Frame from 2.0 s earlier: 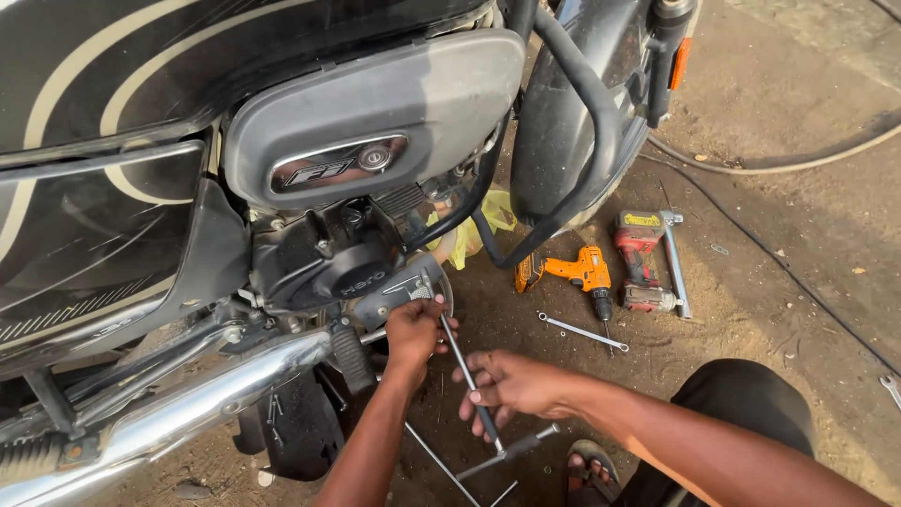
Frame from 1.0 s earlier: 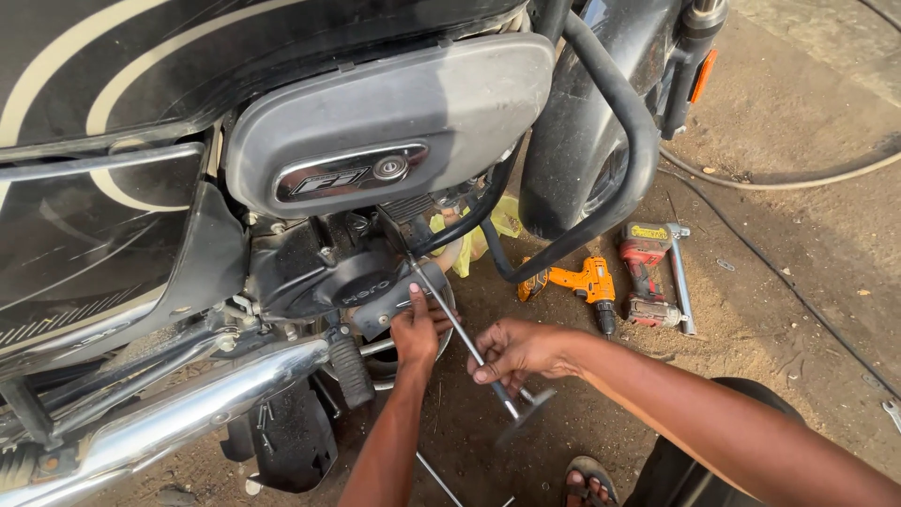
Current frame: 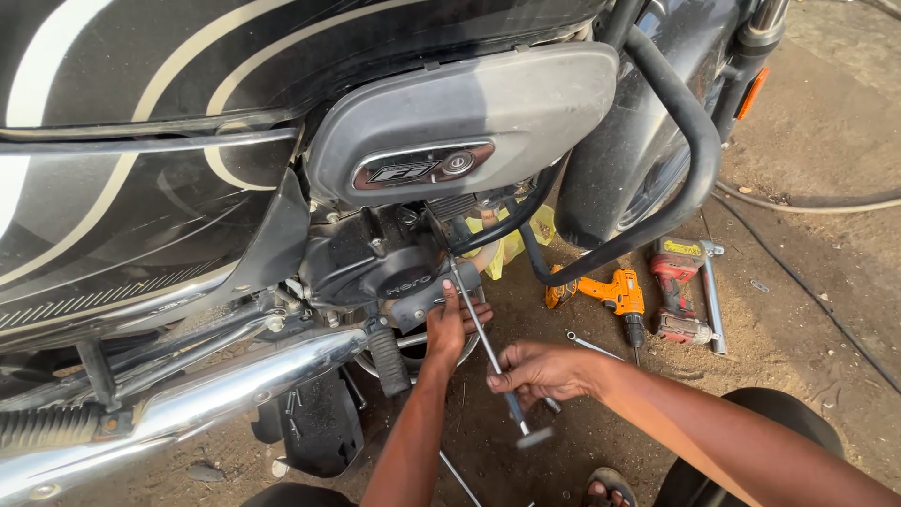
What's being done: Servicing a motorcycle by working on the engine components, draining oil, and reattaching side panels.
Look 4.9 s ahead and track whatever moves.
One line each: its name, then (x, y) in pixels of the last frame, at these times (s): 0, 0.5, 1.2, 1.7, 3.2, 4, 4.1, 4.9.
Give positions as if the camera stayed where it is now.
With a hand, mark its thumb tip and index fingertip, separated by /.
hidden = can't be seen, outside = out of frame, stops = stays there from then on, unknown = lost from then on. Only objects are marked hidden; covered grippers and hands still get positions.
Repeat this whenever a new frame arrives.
T-handle socket wrench with blue grip: (493, 358) (501, 353) (487, 356) (467, 425) (319, 478) (335, 457) (355, 441) (433, 354)
left hand: (444, 282)/(477, 302) (448, 279)/(481, 300) (447, 278)/(481, 298) (450, 326)/(468, 354) (284, 381)/(317, 403) (277, 350)/(306, 373) (306, 332)/(329, 356) (418, 265)/(431, 276)
right hand: (493, 384)/(497, 385) (494, 378)/(498, 380) (482, 368)/(481, 374) (487, 361)/(504, 368) (453, 341)/(462, 330) outside/(368, 501) outside (445, 393)/(418, 397)

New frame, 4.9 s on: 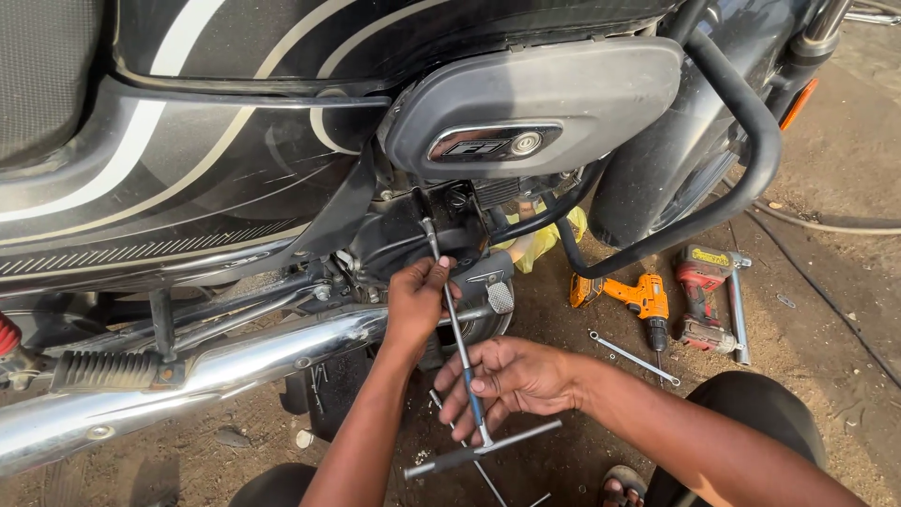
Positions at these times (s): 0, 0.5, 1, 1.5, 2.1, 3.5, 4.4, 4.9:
T-handle socket wrench with blue grip: (459, 345) (467, 336) (462, 336) (450, 348) (458, 344) (447, 351) (461, 360) (450, 500)
long engine cover bolt: (421, 211) (421, 211) (421, 211) (421, 211) (421, 211) (421, 211) (421, 217) (455, 305)
left hand: (447, 257)/(459, 270) (438, 259)/(450, 263) (440, 263)/(448, 260) (452, 264)/(441, 278) (429, 252)/(442, 274) (410, 249)/(435, 259) (431, 235)/(419, 247) (471, 303)/(465, 319)
right hand: (473, 383)/(443, 386) (473, 366)/(448, 371) (470, 371)/(450, 369) (460, 389)/(453, 386) (463, 405)/(462, 399) (464, 386)/(439, 388) (463, 425)/(467, 413) outside

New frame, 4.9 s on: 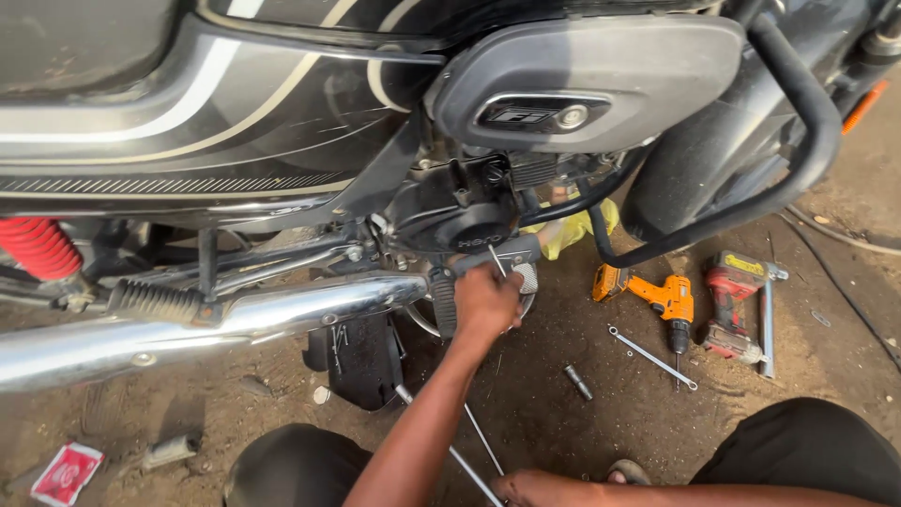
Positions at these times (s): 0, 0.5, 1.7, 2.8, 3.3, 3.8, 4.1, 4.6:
T-handle socket wrench with blue grip: (462, 459) (467, 453) (430, 303) (417, 310) (417, 309) (422, 310) (419, 318) (415, 338)
left hand: (508, 270)/(499, 285) (392, 329)/(371, 349) (416, 257)/(427, 262) (411, 256)/(417, 262) (409, 254)/(416, 260) (408, 257)/(415, 262) (413, 276)/(418, 281) (411, 292)/(411, 298)
right hand: outside outside (433, 322)/(415, 316) (417, 347)/(415, 346) (421, 339)/(422, 348) (415, 336)/(420, 342) (421, 358)/(418, 358) (419, 380)/(407, 385)

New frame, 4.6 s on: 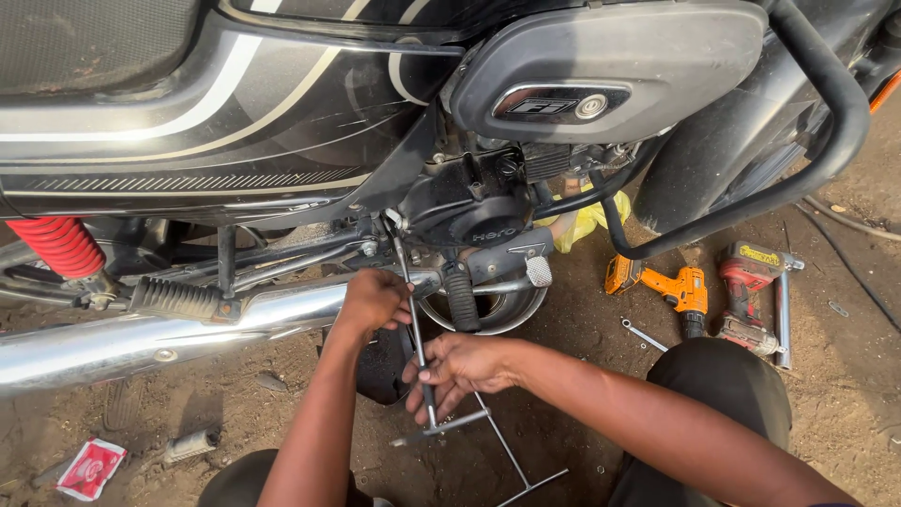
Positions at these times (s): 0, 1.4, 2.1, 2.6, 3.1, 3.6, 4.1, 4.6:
T-handle socket wrench with blue grip: (417, 332) (418, 320) (418, 322) (420, 328) (422, 319) (420, 327) (422, 357) (448, 475)
left hand: (411, 287)/(411, 293) (404, 278)/(390, 230) (416, 264)/(394, 232) (415, 262)/(395, 231) (417, 260)/(404, 235) (418, 258)/(403, 238) (416, 283)/(406, 264) (387, 313)/(375, 327)
right hand: (422, 375)/(410, 380) (404, 338)/(411, 342) (411, 353)/(412, 344) (414, 353)/(414, 351) (422, 350)/(411, 346) (417, 350)/(414, 349) (416, 405)/(421, 404) outside

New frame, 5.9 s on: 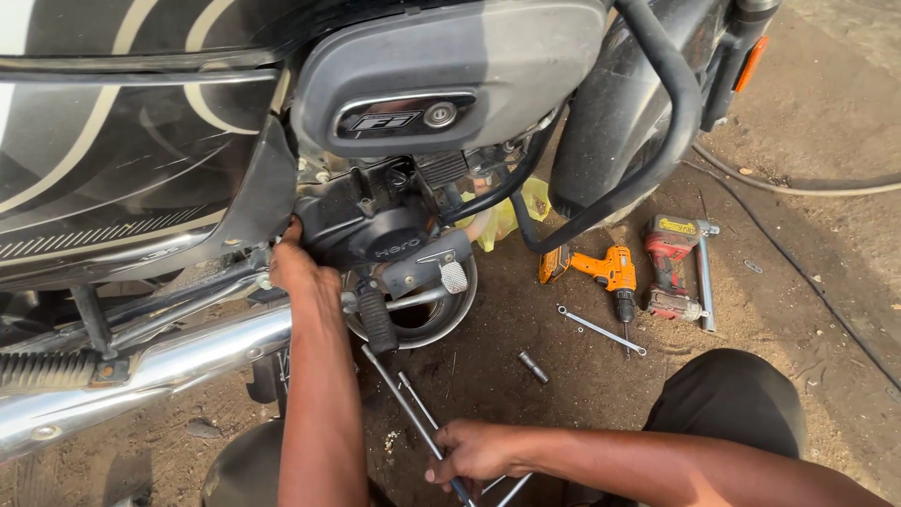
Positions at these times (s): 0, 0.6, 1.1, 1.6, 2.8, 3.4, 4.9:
T-handle socket wrench with blue grip: (418, 425) (410, 431) (402, 444) (408, 452) (504, 458) hidden hidden
left hand: (296, 216)/(289, 217) (298, 220)/(293, 226) (297, 231)/(293, 233) (298, 236)/(281, 244) (293, 263)/(259, 255) (293, 255)/(267, 254) (302, 262)/(272, 260)
right hand: (430, 476)/(441, 477) (437, 487)/(442, 487) (432, 498)/(445, 494) (434, 503)/(446, 495) (422, 436)/(422, 413) (298, 256)/(291, 229) (301, 246)/(304, 240)

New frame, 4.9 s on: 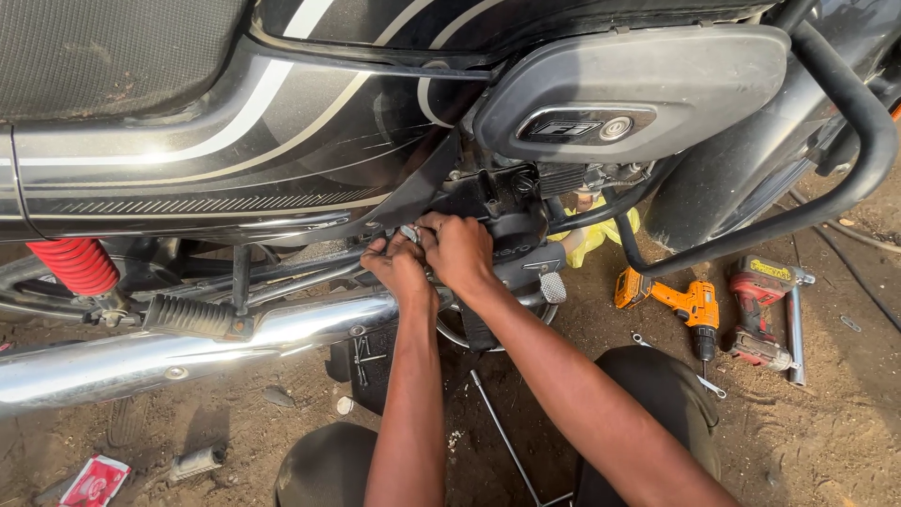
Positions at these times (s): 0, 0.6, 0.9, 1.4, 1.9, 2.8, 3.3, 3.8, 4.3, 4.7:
silver engine cover bolt: hidden hidden hidden hidden hidden hidden (414, 240) (413, 280) (378, 361) hidden
left hand: (409, 246)/(380, 239) (406, 246)/(385, 237) (411, 242)/(410, 229) (416, 248)/(407, 227) (415, 248)/(411, 226) (414, 246)/(406, 230) (416, 245)/(413, 228) (407, 282)/(407, 275) (394, 365)/(380, 354) (436, 346)/(420, 341)
right hand: (418, 229)/(420, 224) (422, 228)/(425, 222) (422, 231)/(424, 222) (419, 232)/(422, 220) (419, 231)/(424, 220) (416, 230)/(417, 219) (421, 232)/(422, 225) (421, 285)/(420, 273) (452, 354)/(450, 336) (519, 348)/(515, 316)

